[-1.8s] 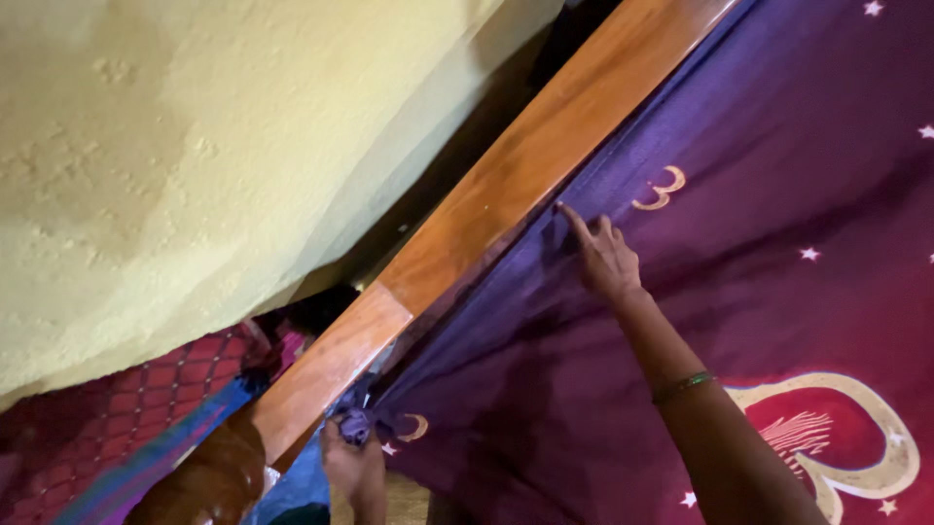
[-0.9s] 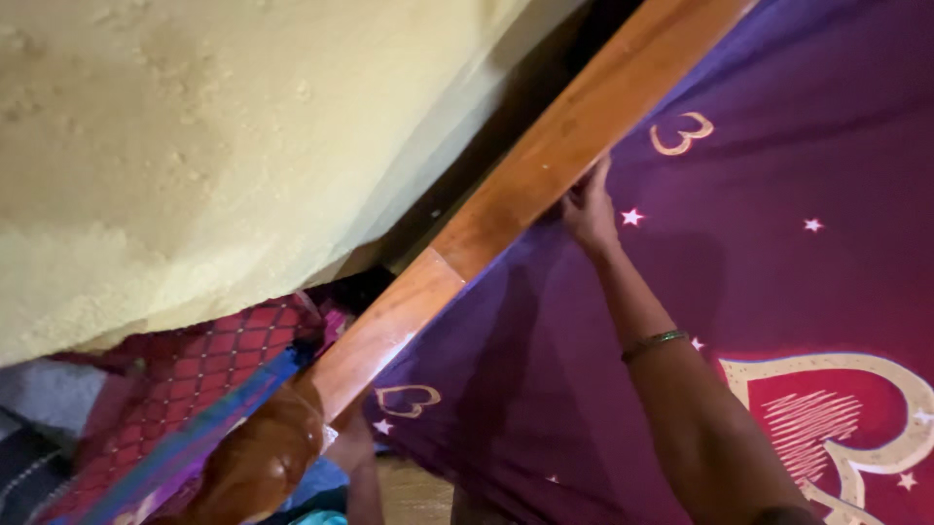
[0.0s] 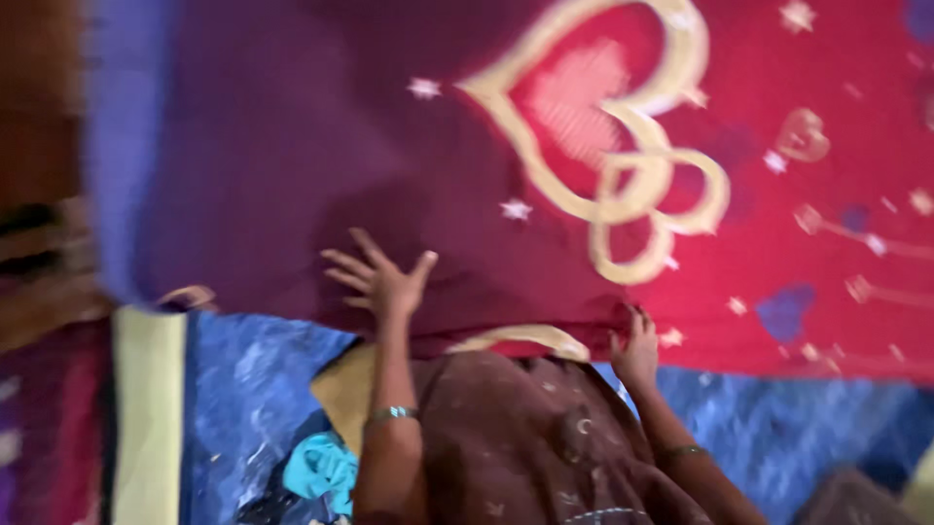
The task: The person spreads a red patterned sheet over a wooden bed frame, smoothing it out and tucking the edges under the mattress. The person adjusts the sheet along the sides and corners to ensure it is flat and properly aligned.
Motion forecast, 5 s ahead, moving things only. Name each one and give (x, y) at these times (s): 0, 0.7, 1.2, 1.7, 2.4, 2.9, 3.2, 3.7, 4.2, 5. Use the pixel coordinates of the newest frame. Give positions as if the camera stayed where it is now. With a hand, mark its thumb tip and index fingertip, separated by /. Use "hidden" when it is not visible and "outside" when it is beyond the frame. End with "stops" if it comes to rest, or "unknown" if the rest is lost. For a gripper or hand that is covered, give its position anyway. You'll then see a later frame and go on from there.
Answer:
red and purple heart-patterned bedsheet: (525, 175) (517, 207) (477, 159) (402, 137) (470, 33) outside outside outside outside outside
left hand: (434, 258)/(350, 232) (446, 241)/(350, 231) (434, 252)/(354, 232) (210, 329)/(158, 344) (145, 281)/(143, 293) (289, 290)/(248, 287) (269, 273)/(217, 263) (148, 202)/(41, 188) (150, 189)/(68, 187) (158, 194)/(94, 201)
right hand: (611, 333)/(628, 303) (661, 368)/(659, 367) (543, 280)/(544, 253) (469, 303)/(460, 263) (476, 359)/(471, 325) (459, 310)/(456, 278) (465, 318)/(464, 287) (416, 263)/(425, 234) (330, 160)/(334, 138) outside

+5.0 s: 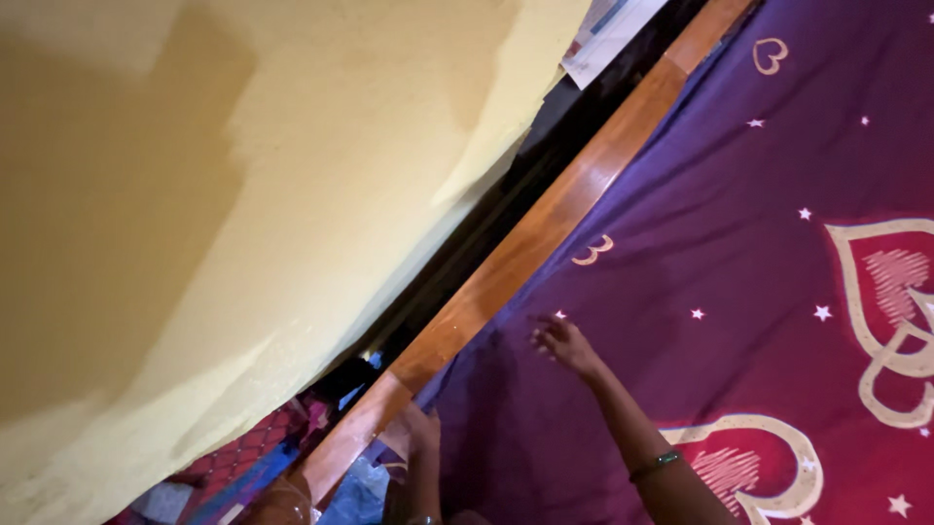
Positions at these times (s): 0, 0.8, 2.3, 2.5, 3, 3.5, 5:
red and purple heart-patterned bedsheet: (730, 314) (721, 320) (648, 358) (637, 355) (624, 363) (621, 374) (693, 346)
left hand: (437, 403)/(400, 387) (440, 389)/(395, 371) (359, 455)/(356, 465) (374, 455)/(373, 458) (345, 481)/(334, 482) (417, 515)/(414, 497) (408, 405)/(377, 398)
right hand: (538, 331)/(533, 317) (509, 367)/(500, 351) (421, 421)/(405, 404) (416, 426)/(411, 398) (403, 403)/(395, 384) (403, 405)/(391, 391) (533, 317)/(521, 304)

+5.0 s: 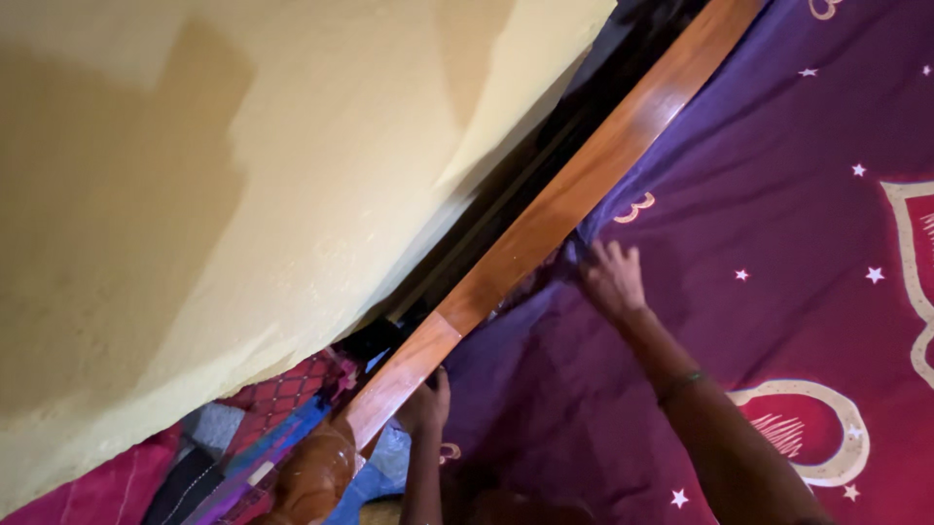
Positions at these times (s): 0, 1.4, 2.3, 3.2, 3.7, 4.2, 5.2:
red and purple heart-patterned bedsheet: (752, 299) (795, 259) (797, 261) (792, 243) (799, 235) (806, 229) (828, 181)
left hand: (440, 366)/(407, 360) (568, 290)/(538, 254) (545, 244)/(512, 237) (547, 256)/(535, 242) (571, 260)/(543, 236) (603, 258)/(568, 230) (608, 237)/(568, 221)
right hand: (573, 274)/(560, 261) (489, 356)/(481, 330) (526, 372)/(525, 360) (655, 150)/(641, 156) (562, 206)/(560, 177) (554, 214)/(549, 193) (715, 77)/(712, 68)

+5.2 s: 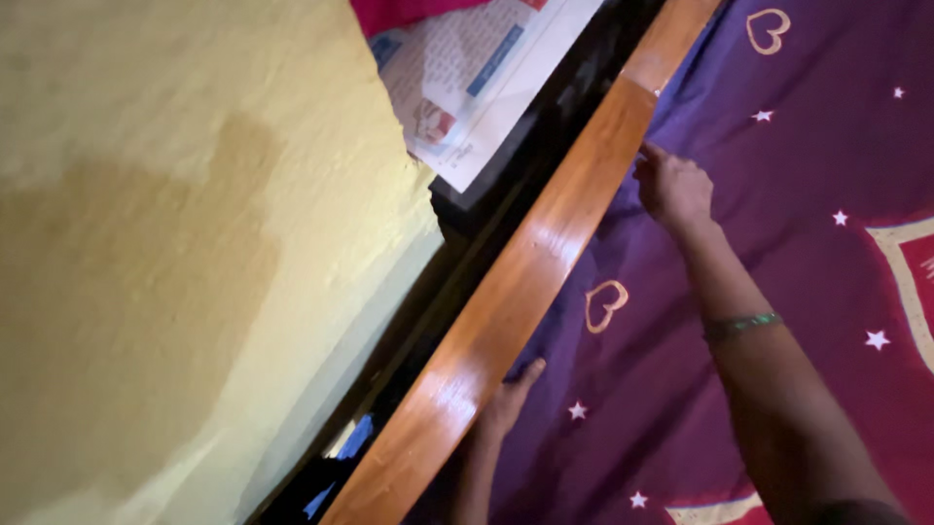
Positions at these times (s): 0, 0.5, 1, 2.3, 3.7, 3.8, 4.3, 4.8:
red and purple heart-patterned bedsheet: (788, 292) (775, 279) (769, 294) (691, 388) (830, 358) (831, 389) (758, 522) outside
left hand: (541, 366)/(499, 339) (565, 393)/(505, 347) (556, 385)/(503, 344) (483, 444)/(445, 394) (468, 492)/(407, 440) (457, 508)/(396, 460) outside outside
right hand: (638, 165)/(635, 152) (611, 146)/(634, 119) (622, 146)/(589, 126) (454, 314)/(450, 310) outside outside outside outside

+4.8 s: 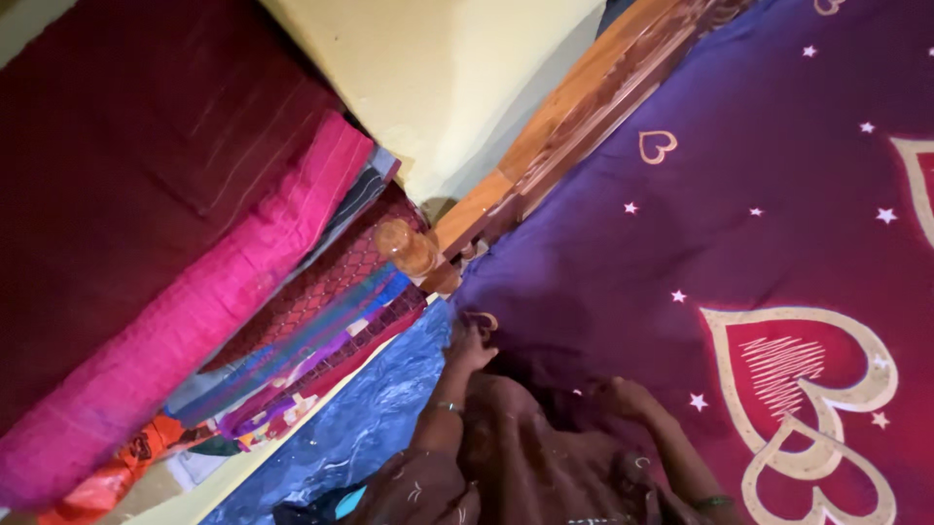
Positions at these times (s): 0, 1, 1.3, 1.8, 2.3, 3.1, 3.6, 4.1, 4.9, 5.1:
red and purple heart-patterned bedsheet: (730, 270) (696, 227) (687, 216) (674, 225) (699, 221) (687, 209) (697, 216) (684, 218) (710, 220) (719, 218)
left hand: (499, 352)/(470, 312) (501, 292)/(481, 263) (510, 291)/(496, 271) (516, 300)/(497, 284) (499, 272)/(494, 279) (515, 273)/(489, 268) (491, 286)/(479, 277) (473, 317)/(468, 319) (507, 268)/(494, 261) (492, 253)/(496, 263)
right hand: (586, 393)/(584, 384) (518, 321)/(515, 301) (498, 282)/(490, 258) (498, 263)/(501, 262) (508, 266)/(508, 264) (524, 257)/(513, 241) (495, 278)/(497, 270) stops

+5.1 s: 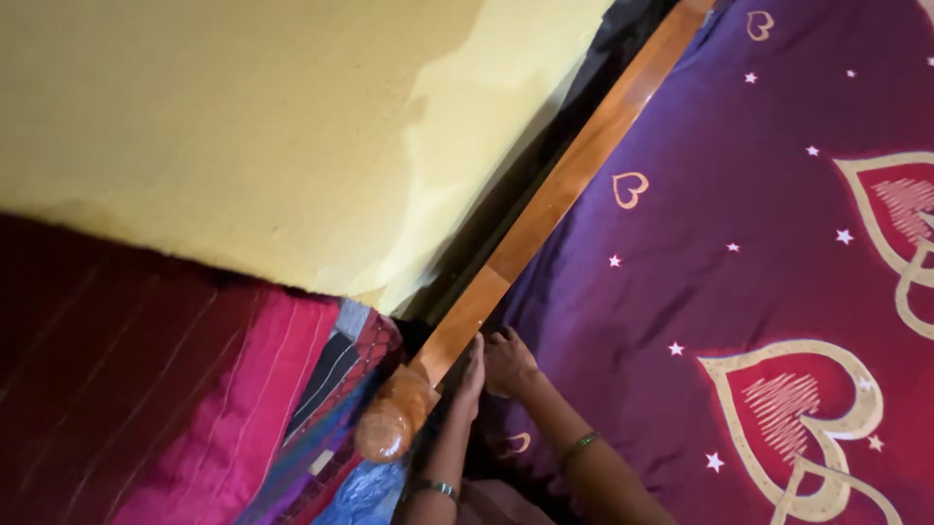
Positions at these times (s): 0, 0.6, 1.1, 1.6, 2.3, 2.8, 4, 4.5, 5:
red and purple heart-patterned bedsheet: (730, 277) (742, 243) (729, 228) (731, 223) (761, 202) (752, 200) (800, 143) (826, 111) (817, 119)
left hand: (476, 338)/(476, 341) (477, 347)/(469, 367) (481, 360)/(472, 368) (459, 340)/(449, 337) (541, 243)/(521, 234) (536, 245)/(516, 241) (642, 221)/(618, 190) (689, 200)/(636, 187) (659, 207)/(613, 201)
right hand: (484, 377)/(481, 357) (518, 327)/(512, 315) (527, 268)/(521, 252) (527, 267)/(528, 250) (539, 264)/(537, 257) (552, 264)/(544, 257) (616, 195)/(618, 197) (690, 100)/(667, 91) (661, 96)/(654, 68)

